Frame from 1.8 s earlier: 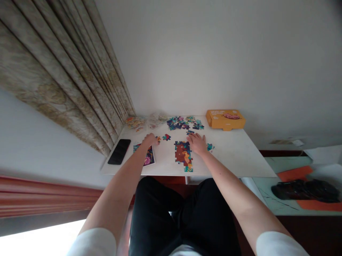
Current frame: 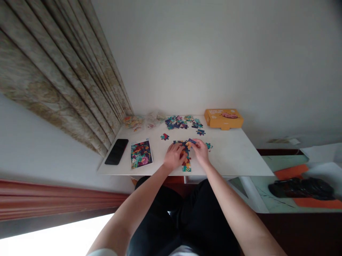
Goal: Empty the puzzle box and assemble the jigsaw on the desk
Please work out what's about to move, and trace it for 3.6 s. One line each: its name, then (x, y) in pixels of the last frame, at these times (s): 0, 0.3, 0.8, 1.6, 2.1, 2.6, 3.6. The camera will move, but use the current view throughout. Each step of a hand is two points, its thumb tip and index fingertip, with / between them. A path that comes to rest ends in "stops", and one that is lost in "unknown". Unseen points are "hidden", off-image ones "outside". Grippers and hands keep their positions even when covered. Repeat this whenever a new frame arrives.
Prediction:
orange and navy puzzle piece: (191, 143) (185, 138) stops
teal patterned puzzle piece: (209, 146) (209, 146) (209, 146) (209, 146) (209, 146) (209, 146) (204, 140)
left hand: (185, 153)/(186, 148) (188, 157)/(187, 149) (187, 157)/(188, 149) (186, 156)/(187, 149) (180, 149)/(182, 146) (165, 140)/(164, 134) (164, 140)/(164, 136)
right hand: (190, 142)/(192, 140) (184, 135)/(185, 133) (183, 138)/(182, 136) (181, 138)/(182, 136) (186, 139)/(185, 137) (192, 155)/(188, 152) (202, 143)/(202, 139)

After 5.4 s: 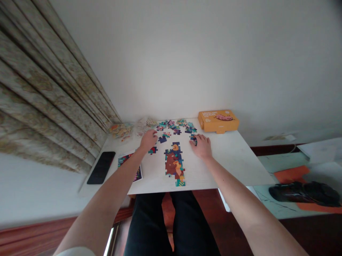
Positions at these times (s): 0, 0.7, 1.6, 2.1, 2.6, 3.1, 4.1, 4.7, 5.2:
red and navy puzzle piece: hidden hidden (158, 136) (158, 136) (161, 141) (165, 144) (159, 161) (163, 161) (164, 161)
teal patterned puzzle piece: (194, 139) (193, 139) (194, 139) (195, 139) (198, 145) stops
left hand: (155, 137)/(157, 133) (157, 125)/(158, 124) (153, 138)/(157, 136) (150, 154)/(155, 150) (154, 153)/(154, 152) (153, 152)/(155, 150) (160, 160)/(161, 155) (163, 161)/(166, 157) (164, 166)/(168, 161)
right hand: (191, 141)/(193, 136) (191, 140)/(193, 136) (191, 141)/(193, 136) (193, 140)/(194, 137) (160, 143)/(158, 136) (164, 148)/(164, 140) (177, 166)/(177, 159) stops

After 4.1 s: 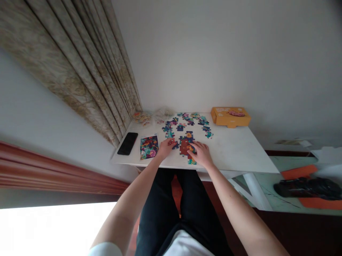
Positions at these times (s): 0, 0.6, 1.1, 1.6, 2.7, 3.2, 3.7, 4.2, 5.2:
red and navy puzzle piece: (174, 144) (177, 145) stops
dark blue puzzle piece: (181, 128) (181, 128) (181, 128) (181, 128) (181, 128) (180, 127) (182, 128) (201, 131) (204, 133)
left hand: (175, 143)/(175, 139) (176, 144)/(179, 142) (178, 148)/(181, 145) (178, 148)/(181, 145) (180, 151)/(184, 147) (181, 151)/(185, 148) (173, 142)/(173, 136) (172, 137)/(170, 132) (166, 134)/(161, 132)
right hand: (189, 149)/(189, 144) (188, 150)/(188, 145) (188, 150)/(189, 144) (189, 149)/(189, 145) (190, 149)/(190, 146) (182, 133)/(180, 129) (183, 129)/(181, 126) (203, 130)/(203, 130) (194, 145)/(194, 143)

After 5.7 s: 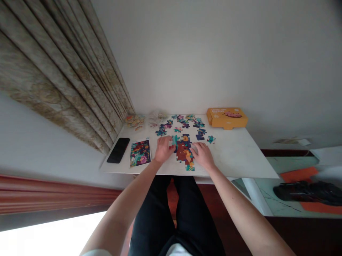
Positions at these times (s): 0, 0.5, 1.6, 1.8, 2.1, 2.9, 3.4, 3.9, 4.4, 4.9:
red and teal puzzle piece: (163, 141) (163, 141) (161, 139) (161, 142) (161, 147) (171, 157) stops
turquoise puzzle piece: (175, 141) (192, 148) (205, 141) (205, 141) (205, 140) stops
left hand: (173, 145)/(172, 141) (189, 153)/(189, 150) (163, 142)/(162, 136) (161, 142)/(161, 139) (160, 149)/(160, 143) (170, 160)/(170, 153) (171, 158)/(171, 152) (177, 166)/(180, 158) (175, 164)/(178, 157) (164, 138)/(167, 133)
right hand: (191, 148)/(191, 146) (194, 146)/(194, 149) (207, 142)/(205, 139) (204, 142)/(202, 141) (200, 143)/(198, 142) (184, 153)/(185, 146) (184, 153)/(186, 146) (184, 153)/(186, 146) (184, 153)/(186, 146) (192, 143)/(192, 143)

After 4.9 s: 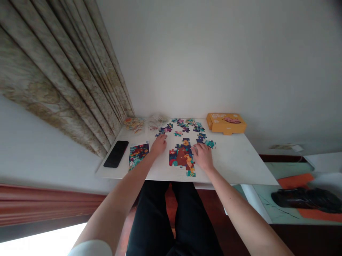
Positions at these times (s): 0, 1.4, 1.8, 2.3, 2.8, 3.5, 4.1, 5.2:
teal patterned puzzle piece: (212, 144) (212, 140) (213, 140) (219, 140) (204, 162) (196, 160) stops
left hand: (164, 141)/(167, 136) (168, 138)/(169, 135) (168, 138)/(169, 135) (168, 137)/(170, 134) (186, 169)/(191, 165) (189, 174)/(192, 166) (189, 175)/(192, 166) (178, 161)/(181, 156)
right hand: (192, 148)/(192, 147) (214, 143)/(211, 139) (212, 143)/(213, 136) (219, 141)/(225, 139) (205, 164)/(206, 154) (198, 159)/(196, 156) (199, 161)/(196, 157) (202, 140)/(203, 138)

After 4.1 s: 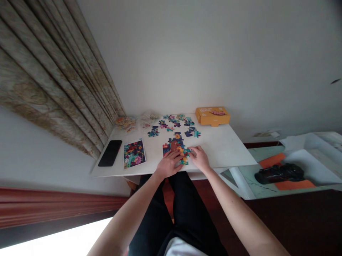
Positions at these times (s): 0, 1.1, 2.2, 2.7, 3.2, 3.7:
left hand: (182, 165)/(184, 157) (171, 154)/(174, 150) (171, 135)/(175, 132) (184, 117)/(180, 115) (175, 117)/(176, 117) (166, 122)/(168, 118)
right hand: (190, 152)/(188, 149) (193, 134)/(193, 132) (189, 129)/(191, 129) stops

